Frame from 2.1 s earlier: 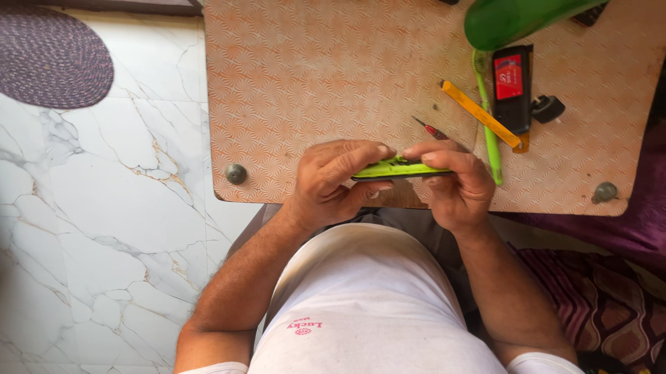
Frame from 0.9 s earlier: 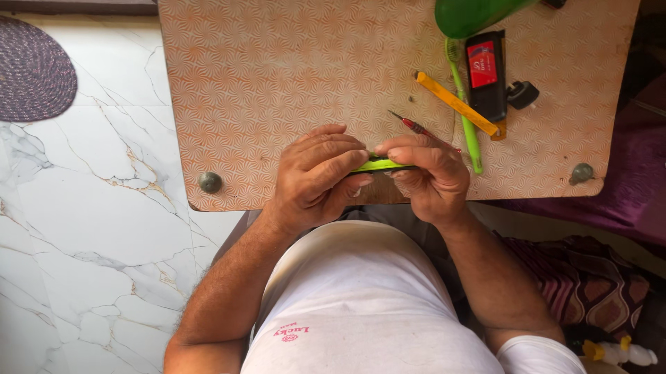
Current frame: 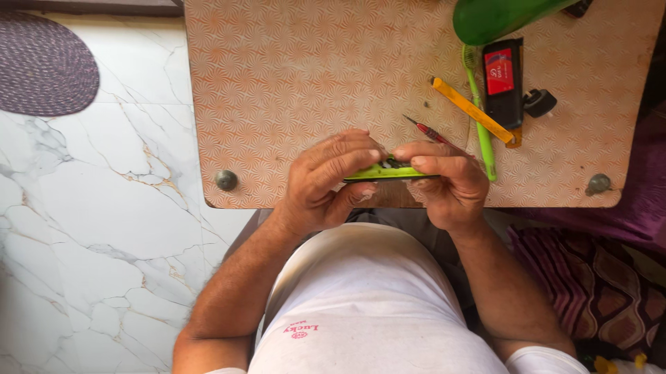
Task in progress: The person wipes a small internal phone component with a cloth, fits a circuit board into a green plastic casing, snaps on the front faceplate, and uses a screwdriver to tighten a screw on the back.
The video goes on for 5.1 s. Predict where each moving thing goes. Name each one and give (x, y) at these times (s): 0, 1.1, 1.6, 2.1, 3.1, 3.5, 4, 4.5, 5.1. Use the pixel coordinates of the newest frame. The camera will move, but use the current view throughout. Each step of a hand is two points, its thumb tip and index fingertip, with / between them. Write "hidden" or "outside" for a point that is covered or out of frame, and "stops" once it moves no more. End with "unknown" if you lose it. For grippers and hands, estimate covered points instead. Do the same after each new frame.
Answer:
lime green and black keypad phone: (391, 172) (393, 169) (398, 164) (399, 166) (396, 158) (392, 159) (394, 151) (385, 155) (384, 161)
left hand: (383, 190)/(377, 153) (385, 185)/(377, 160) (399, 171)/(391, 150) (399, 172)/(390, 155) (396, 172)/(396, 139) (395, 171)/(395, 145) (372, 158)/(383, 142) (373, 163)/(385, 143) (369, 161)/(378, 151)
right hand: (417, 181)/(420, 165) (418, 178)/(418, 157) (399, 172)/(401, 152) (399, 176)/(400, 156) (396, 171)/(408, 143) (398, 165)/(407, 150) (389, 160)/(405, 138) (378, 172)/(398, 148) (371, 174)/(393, 157)

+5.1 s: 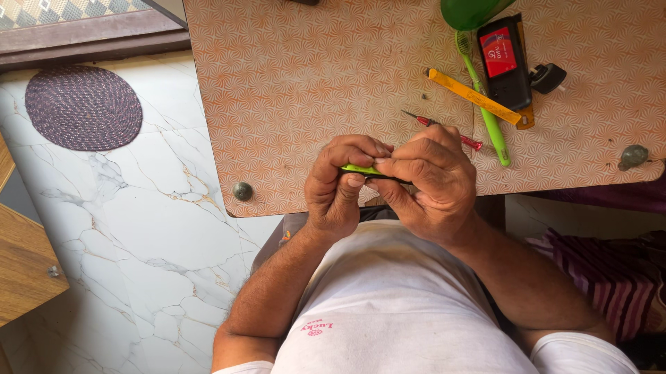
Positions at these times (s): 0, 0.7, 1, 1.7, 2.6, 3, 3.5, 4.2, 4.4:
left hand: (358, 174)/(369, 163) (347, 165)/(367, 149) (360, 174)/(369, 158) (362, 170)/(370, 159) (339, 162)/(353, 150) (374, 181)/(366, 162) (380, 181)/(376, 163) (382, 187)/(374, 170) (381, 187)/(373, 170)
right hand: (364, 187)/(381, 168) (368, 175)/(383, 154) (367, 176)/(383, 164) (364, 173)/(380, 163) (374, 181)/(384, 161) (383, 180)/(390, 164) (385, 177)/(394, 160) (382, 180)/(392, 170) (383, 181)/(390, 172)

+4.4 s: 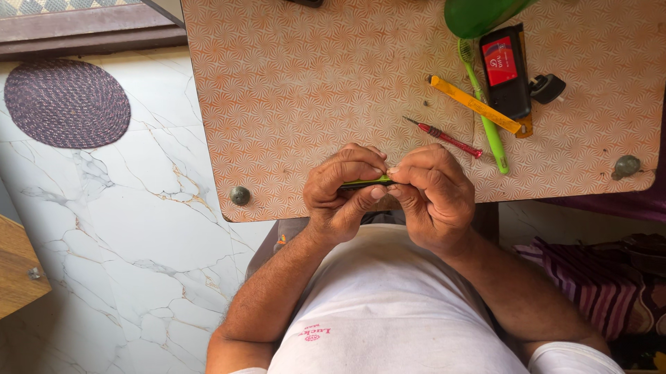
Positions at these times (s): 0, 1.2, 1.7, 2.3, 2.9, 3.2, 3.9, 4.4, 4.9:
lime green and black keypad phone: (375, 181) (403, 175) (405, 175) (408, 172) (400, 158) (391, 154) (384, 162) (383, 167) (392, 160)
left hand: (386, 191)/(378, 173) (385, 186)/(381, 165) (376, 184)/(381, 164) (387, 180)/(393, 157) (401, 170)/(395, 142) (392, 157)/(388, 141) (370, 178)/(365, 158) (384, 175)/(378, 153) (396, 163)/(389, 152)
right hand: (388, 185)/(396, 175) (428, 196)/(428, 161) (416, 200)/(429, 159) (405, 190)/(418, 159) (400, 159)/(409, 146) (396, 157)/(396, 141) (409, 170)/(412, 148) (387, 174)/(389, 152) (391, 169)/(395, 150)

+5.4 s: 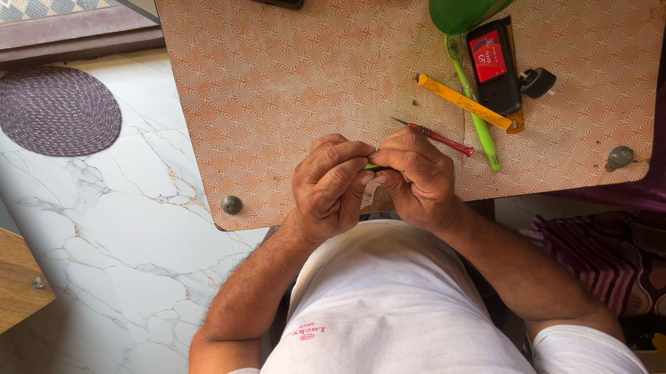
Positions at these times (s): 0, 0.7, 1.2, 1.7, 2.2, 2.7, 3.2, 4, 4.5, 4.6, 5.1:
lime green and black keypad phone: (371, 166) (373, 172) (363, 183) (374, 203) (376, 206) (370, 193) (366, 198) (382, 172) (391, 179) (392, 180) (370, 181)
left hand: (377, 169)/(369, 163) (375, 173)/(367, 169) (368, 198)/(349, 151) (367, 215)/(362, 193) (368, 212)/(368, 194) (358, 207)/(357, 190) (339, 210)/(342, 191) (343, 160)/(370, 160) (354, 199)/(362, 169) (354, 201)/(361, 171) (356, 206)/(339, 181)
right hand: (369, 176)/(374, 160) (373, 181)/(377, 167) (379, 197)/(395, 184) (380, 216)/(399, 202) (377, 218)/(393, 201) (402, 199)/(385, 188) (415, 214)/(405, 199) (398, 191)/(406, 164) (415, 188)/(427, 155) (416, 189)/(427, 156) (404, 177)/(389, 181)

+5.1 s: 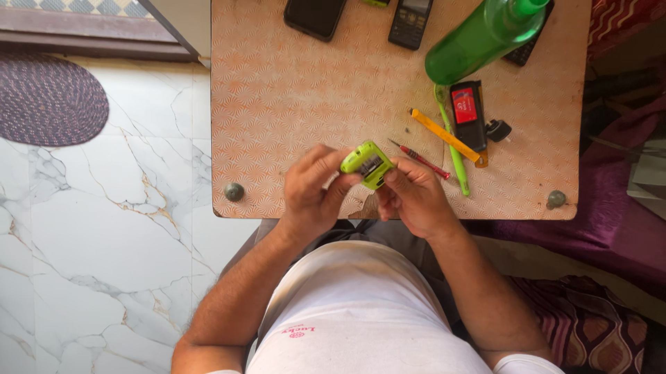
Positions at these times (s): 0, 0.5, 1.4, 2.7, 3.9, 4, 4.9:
lime green and black keypad phone: (369, 166) (389, 179) (376, 161) (360, 154) (373, 140) (373, 143) (367, 157)
left hand: (362, 177)/(354, 151) (376, 213)/(389, 181) (342, 151)/(358, 148) (354, 185)/(360, 128) (354, 157)/(344, 120) (358, 163)/(337, 110) (333, 169)/(353, 156)
right hand: (393, 171)/(378, 178) (377, 176)/(372, 151) (384, 168)/(395, 150) (373, 169)/(371, 129) (401, 131)/(393, 122) (399, 131)/(390, 124) (400, 137)/(391, 142)

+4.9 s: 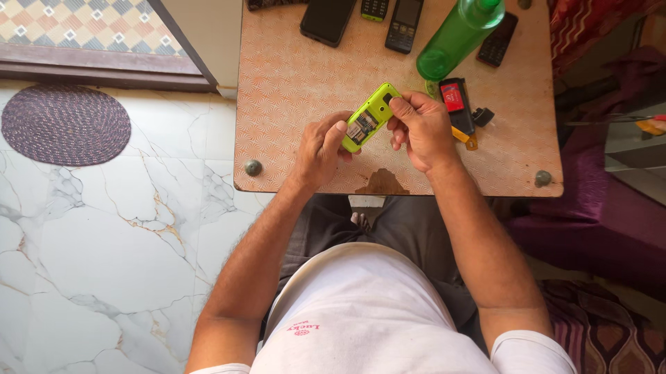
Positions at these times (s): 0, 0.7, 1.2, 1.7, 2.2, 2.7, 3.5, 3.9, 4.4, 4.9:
lime green and black keypad phone: (369, 117) (348, 108) (359, 152) (359, 141) stops
yellow utility knife: (458, 133) (458, 133) (445, 148) (404, 89) (406, 113) (398, 99) stops
small red screwdriver: (416, 183) (416, 183) (416, 183) (416, 183) (416, 183) (411, 184) (424, 162) (420, 152) (420, 149) (419, 146)
left hand: (342, 121)/(358, 118) (357, 128)/(333, 115) (370, 171)/(344, 134) (374, 161)/(345, 125) (371, 157)/(342, 120) (369, 162)/(344, 124) stops
right hand: (396, 100)/(389, 107) (391, 116)/(396, 107) (444, 153)/(449, 144) (404, 95)/(407, 85) (415, 120)/(416, 110) (413, 145)/(419, 136) (418, 138)/(427, 136) (415, 139)/(423, 128) (405, 135)/(407, 129) (453, 135)/(457, 131)

